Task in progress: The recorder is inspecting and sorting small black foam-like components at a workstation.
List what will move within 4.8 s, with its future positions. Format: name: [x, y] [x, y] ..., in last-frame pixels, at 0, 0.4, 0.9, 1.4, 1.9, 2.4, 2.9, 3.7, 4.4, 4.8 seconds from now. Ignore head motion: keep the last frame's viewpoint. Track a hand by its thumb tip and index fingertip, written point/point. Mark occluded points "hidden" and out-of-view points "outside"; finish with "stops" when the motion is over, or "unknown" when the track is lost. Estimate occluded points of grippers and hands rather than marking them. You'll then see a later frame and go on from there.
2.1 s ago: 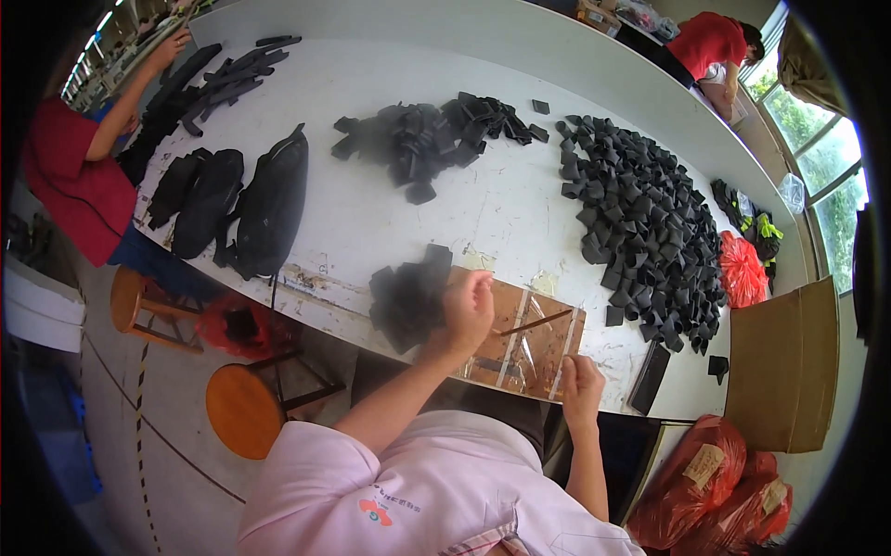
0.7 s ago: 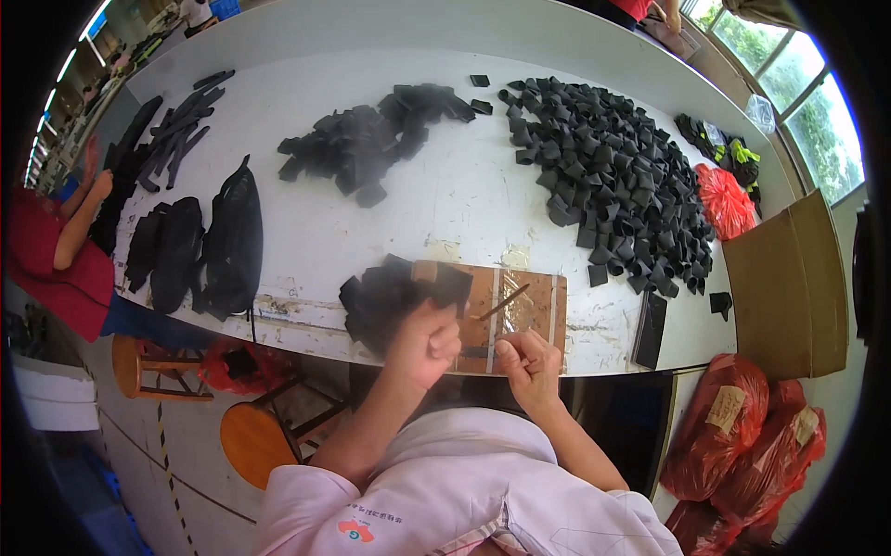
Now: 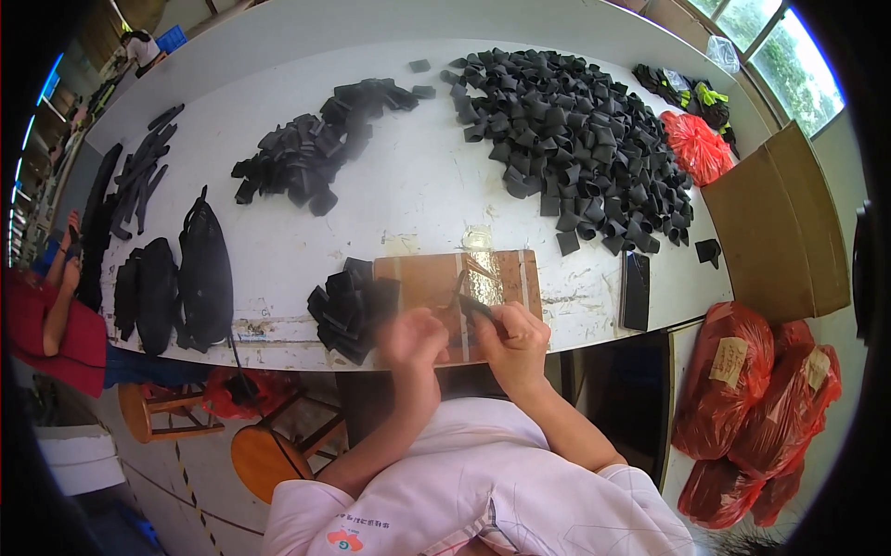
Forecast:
small black fabric loop: [475, 309] [481, 331] [466, 321] [466, 328] [462, 330] [461, 328] [453, 329] [457, 308] [457, 281] [456, 274]
left hand: [443, 330]/[439, 317] [473, 324]/[464, 319] [458, 325]/[459, 322] [457, 320]/[456, 320] [460, 331]/[459, 330] [456, 336]/[451, 320] [438, 322]/[434, 315] [437, 295]/[440, 281] [436, 272]/[442, 253] [442, 277]/[444, 259]
right hand: [480, 321]/[488, 319] [477, 329]/[487, 330] [468, 334]/[478, 335] [466, 339]/[475, 320] [470, 338]/[467, 329] [469, 326]/[470, 319] [460, 324]/[462, 335] [478, 285]/[476, 304] [467, 260]/[470, 281] [466, 266]/[469, 286]

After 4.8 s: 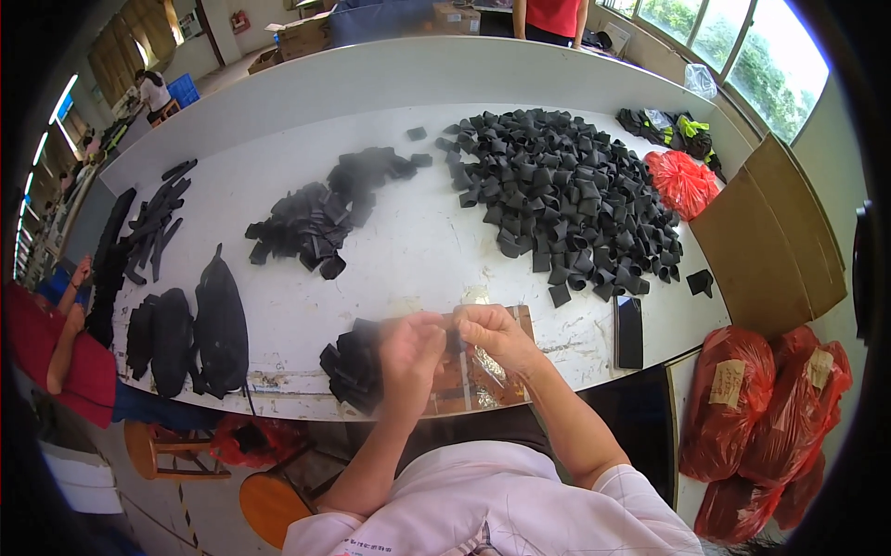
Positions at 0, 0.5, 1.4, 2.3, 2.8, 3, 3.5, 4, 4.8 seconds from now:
small black fabric loop: hidden hidden hidden hidden hidden hidden [352, 292] [361, 298] [377, 311]
left hand: [440, 334]/[442, 319] [440, 333]/[443, 325] [447, 334]/[449, 328] [451, 338]/[445, 339] [359, 312]/[345, 295] [368, 325]/[359, 320] [353, 292]/[347, 290] [408, 334]/[402, 329] [357, 303]/[357, 311]
right hand: [460, 323]/[464, 341] [446, 361]/[456, 326] [459, 344]/[460, 331] [467, 338]/[465, 333] [527, 313]/[513, 323] [498, 350]/[493, 361] [486, 360]/[489, 364] [480, 363]/[487, 368] [478, 365]/[484, 368]

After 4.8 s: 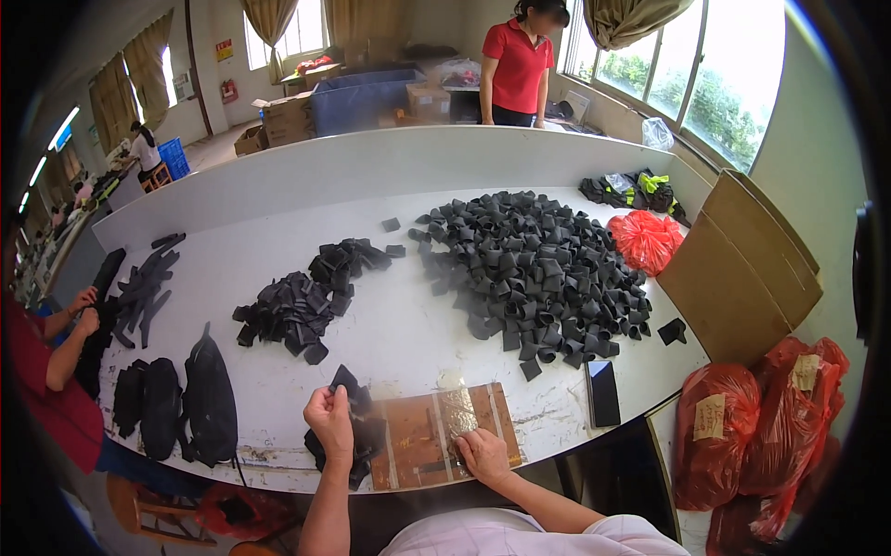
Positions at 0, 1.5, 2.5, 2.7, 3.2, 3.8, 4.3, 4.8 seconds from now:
small black fabric loop: [344, 381] [465, 438] [455, 438] [451, 439] [445, 440] [433, 451] [433, 452] [441, 454]
left hand: [340, 388]/[341, 395] [452, 438]/[456, 434] [455, 445]/[450, 445] [449, 441]/[446, 444] [446, 445]/[441, 446] [426, 449]/[423, 434] [425, 445]/[422, 441] [423, 444]/[433, 422]
right hand: [459, 441]/[465, 444] [470, 422]/[463, 430] [457, 439]/[458, 437] [458, 438]/[457, 438] [450, 443]/[452, 439] [441, 437]/[441, 440] [440, 444]/[446, 456] [450, 439]/[454, 452]

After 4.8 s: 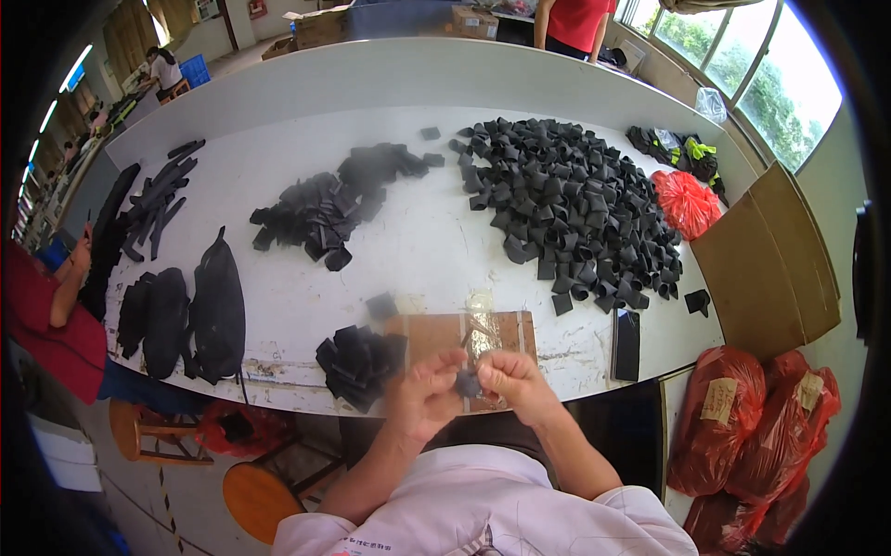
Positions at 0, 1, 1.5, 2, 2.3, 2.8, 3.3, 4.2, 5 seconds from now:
small black fabric loop: [468, 384] [464, 338] [448, 339] [459, 341] [461, 340] [453, 344] hidden hidden hidden
small black fabric loop: [381, 306] [381, 306] [381, 306] [381, 306] [381, 306] [381, 306] [382, 310] [473, 378] [472, 378]
left hand: [449, 371]/[462, 347] [461, 345]/[463, 321] [422, 337]/[427, 329] [458, 347]/[456, 337] [460, 349]/[464, 346] [439, 344]/[436, 350] [369, 306]/[362, 301] [462, 370]/[462, 372] [460, 383]/[458, 360]
right hand: [480, 368]/[480, 384] [476, 335]/[486, 324] [463, 349]/[472, 340] [474, 350]/[478, 343] [473, 350]/[483, 347] [467, 348]/[473, 344] [540, 295]/[531, 300] [482, 387]/[484, 380] [477, 369]/[475, 370]

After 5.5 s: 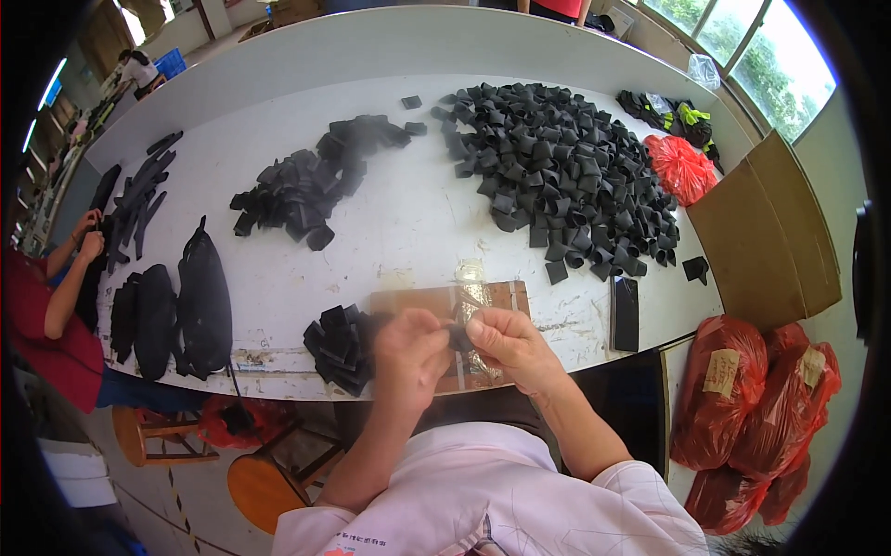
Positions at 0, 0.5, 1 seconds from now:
small black fabric loop: [458, 338] [451, 314] [468, 314]
left hand: [438, 332]/[438, 324] [431, 314]/[434, 299] [448, 310]/[452, 300]
right hand: [466, 321]/[474, 344] [456, 297]/[458, 318] [451, 341]/[463, 295]

